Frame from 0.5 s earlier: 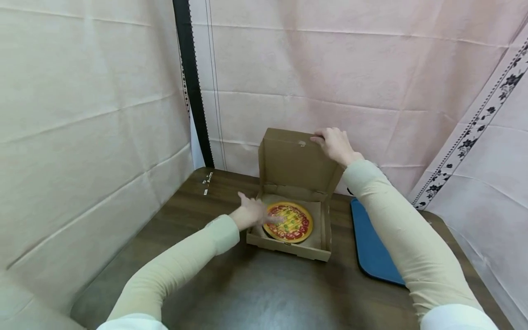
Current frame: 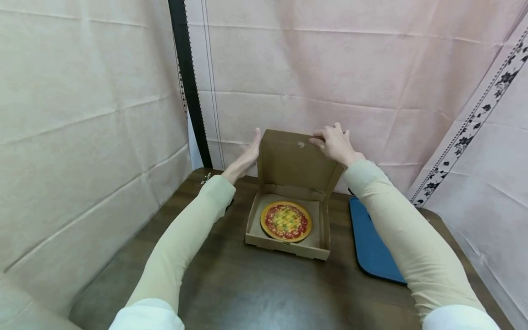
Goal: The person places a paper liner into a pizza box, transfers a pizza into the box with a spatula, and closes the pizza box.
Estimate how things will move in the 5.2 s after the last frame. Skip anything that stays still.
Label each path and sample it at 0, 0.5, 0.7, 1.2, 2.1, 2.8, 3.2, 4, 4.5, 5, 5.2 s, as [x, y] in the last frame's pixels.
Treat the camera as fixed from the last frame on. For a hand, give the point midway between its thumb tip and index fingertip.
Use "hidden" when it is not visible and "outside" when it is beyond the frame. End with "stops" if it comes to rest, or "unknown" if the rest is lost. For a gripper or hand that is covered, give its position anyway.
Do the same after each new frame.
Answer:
cardboard pizza box: [294, 196] [293, 196] [294, 195] [294, 196] [293, 204] [295, 205] [295, 207] [295, 213] stops
left hand: [257, 131] [266, 129] [267, 130] [264, 132] [265, 152] [270, 158] [268, 165] [268, 198] [269, 211] stops
right hand: [309, 141] [341, 129] [348, 142] [340, 141] [335, 167] [339, 166] [336, 174] [329, 206] [325, 218] stops

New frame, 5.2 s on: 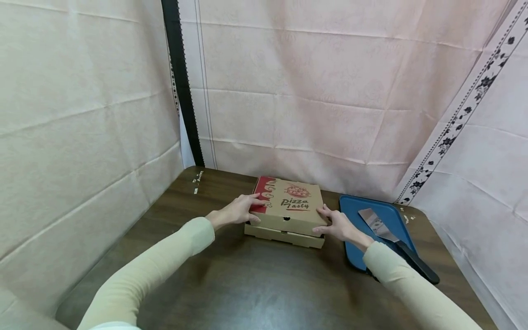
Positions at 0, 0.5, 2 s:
left hand: [261, 212] [266, 209] [275, 193]
right hand: [314, 218] [312, 211] [297, 199]

